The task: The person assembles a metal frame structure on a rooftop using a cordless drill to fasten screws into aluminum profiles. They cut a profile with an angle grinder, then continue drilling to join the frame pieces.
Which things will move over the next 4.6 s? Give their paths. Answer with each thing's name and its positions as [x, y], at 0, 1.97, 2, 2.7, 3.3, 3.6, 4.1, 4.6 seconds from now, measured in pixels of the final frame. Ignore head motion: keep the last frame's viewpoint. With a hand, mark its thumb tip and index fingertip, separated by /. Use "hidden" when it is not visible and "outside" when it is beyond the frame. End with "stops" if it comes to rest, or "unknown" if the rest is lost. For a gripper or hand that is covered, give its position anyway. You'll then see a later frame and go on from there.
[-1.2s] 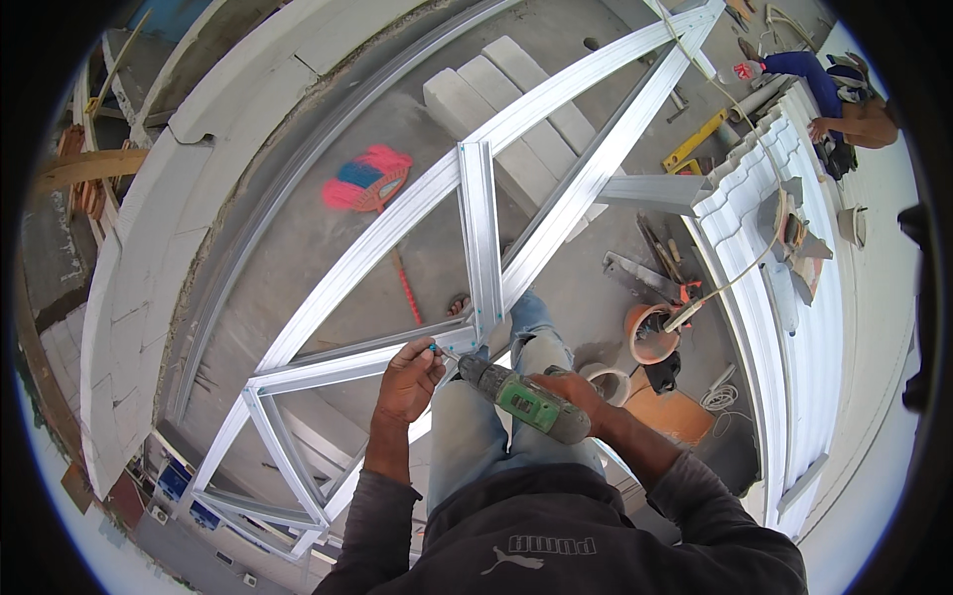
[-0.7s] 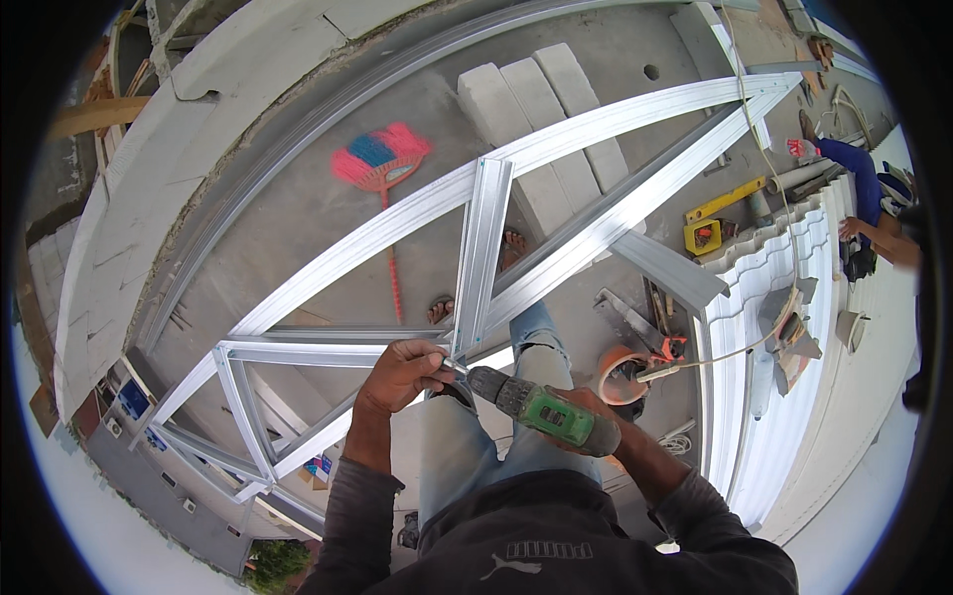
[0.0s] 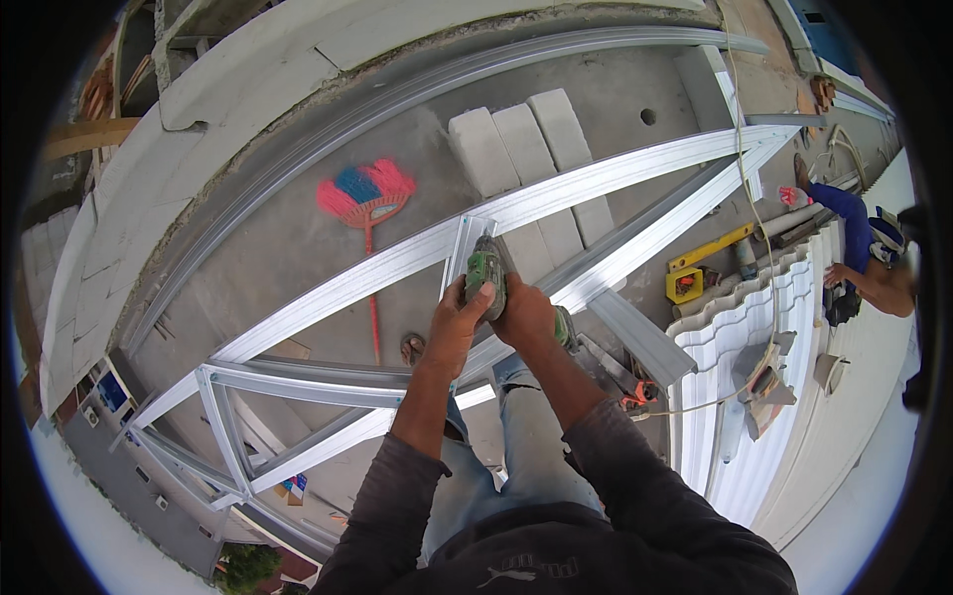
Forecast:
green cordless drill: [485, 277] [484, 245] [484, 245] [492, 253] [510, 364] [556, 378] [491, 347] [391, 460]
small blue-headed screw: [488, 228] [496, 207] [496, 207] hidden hidden hidden hidden hidden
left hand: [481, 282]/[479, 277] [498, 249]/[470, 237] [498, 250]/[470, 237] [419, 320]/[416, 320] [431, 494]/[422, 488] [383, 522]/[384, 511] [496, 512]/[503, 503] [405, 525]/[408, 521]
right hand: [493, 309]/[510, 293] [492, 274]/[499, 269] [491, 274]/[499, 269] [501, 270]/[511, 257] [533, 379]/[532, 360] [561, 400]/[565, 387] [521, 368]/[523, 344] [414, 476]/[407, 458]

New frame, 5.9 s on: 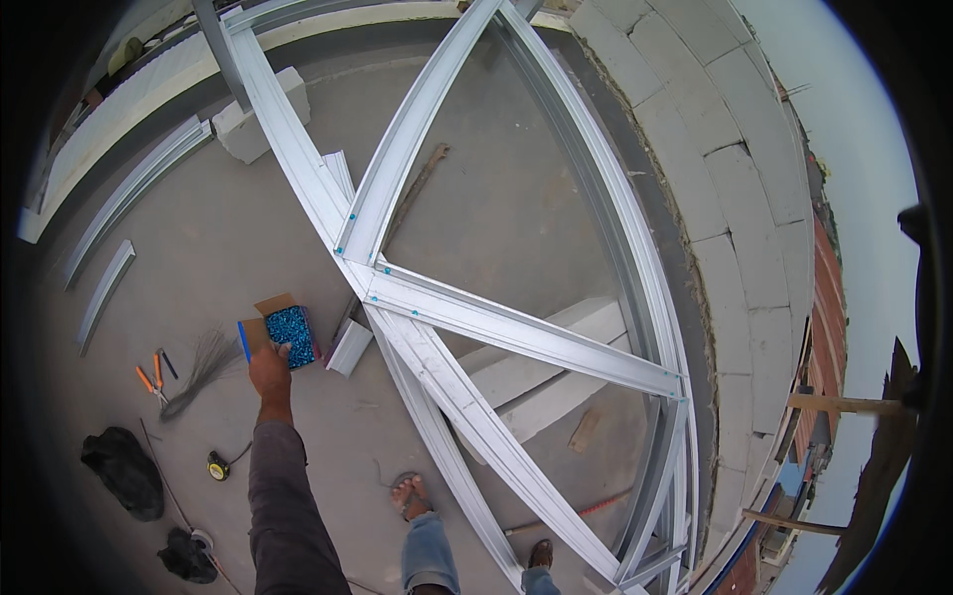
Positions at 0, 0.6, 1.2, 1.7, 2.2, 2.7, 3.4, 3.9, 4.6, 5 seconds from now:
green cordless drill: hidden outside outside outside [677, 589] [668, 571] [673, 564] [673, 562] [675, 558] outside
small blue-headed screw: hidden outside outside outside [685, 569] hidden hidden hidden hidden hidden
left hand: [287, 350]/[278, 355] outside outside [707, 594]/outside outside/[683, 575] [682, 588]/[681, 561] [678, 578]/[679, 555] [680, 575]/[680, 554] [678, 572]/[678, 548] [637, 585]/[633, 563]
right hand: [542, 589]/[548, 564] outside outside outside [675, 587]/[669, 582] [655, 571]/[650, 570] [665, 573]/[661, 570] [664, 569]/[658, 566] [666, 567]/[662, 564] outside

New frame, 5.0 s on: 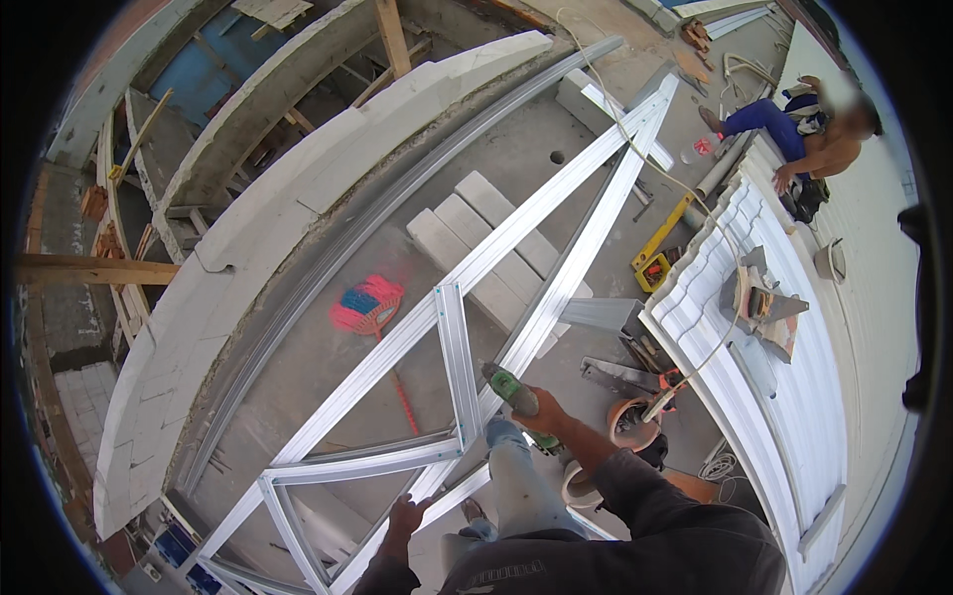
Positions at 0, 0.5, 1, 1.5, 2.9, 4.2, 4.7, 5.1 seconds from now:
green cordless drill: [511, 390] [582, 509] [590, 531] [598, 548] [778, 397] hidden hidden hidden
left hand: [430, 500]/[408, 494] [388, 522]/[382, 511] [402, 546]/[398, 533] [433, 533]/[426, 518] [601, 554]/[590, 544] unknown
right hand: [512, 416]/[512, 399] [583, 528]/[586, 521] [547, 573]/[554, 568] [587, 554]/[588, 550] [756, 412]/[763, 405] unknown

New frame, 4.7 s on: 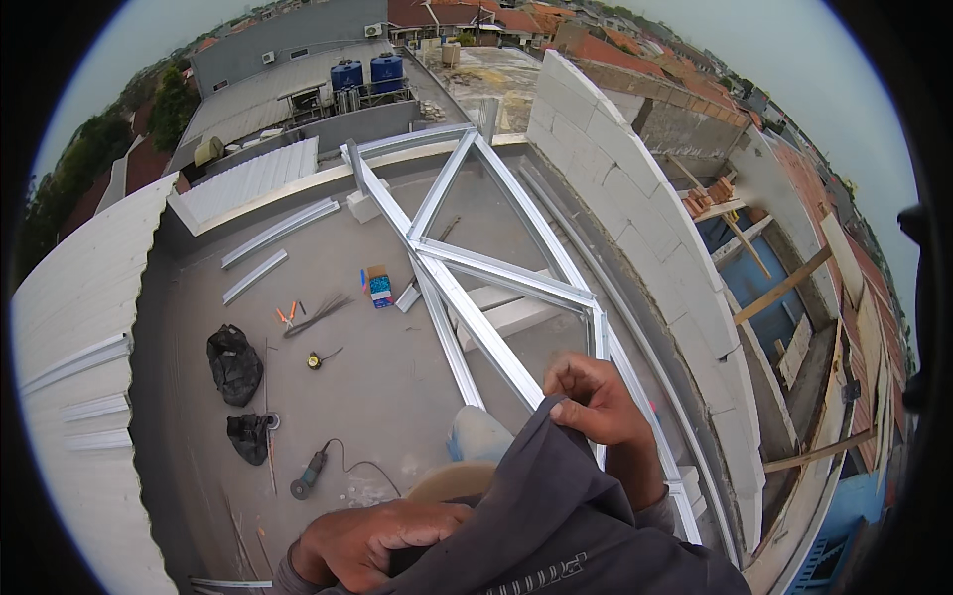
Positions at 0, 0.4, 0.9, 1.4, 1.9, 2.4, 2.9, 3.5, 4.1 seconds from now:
left hand: [452, 574]/[472, 557] [302, 441]/[328, 422] [314, 227]/[325, 233] [265, 130]/[276, 135] [207, 95]/[214, 101] [201, 76]/[198, 88] [212, 92]/[210, 100] [231, 106]/[232, 111] [258, 165]/[262, 168]
right hand: [565, 415]/[564, 404] [495, 389]/[511, 390] [501, 360]/[509, 367] [448, 314]/[455, 318] [378, 253]/[382, 255] [332, 219]/[336, 223] [309, 189]/[314, 194] [274, 244]/[271, 253] [210, 281]/[207, 282]

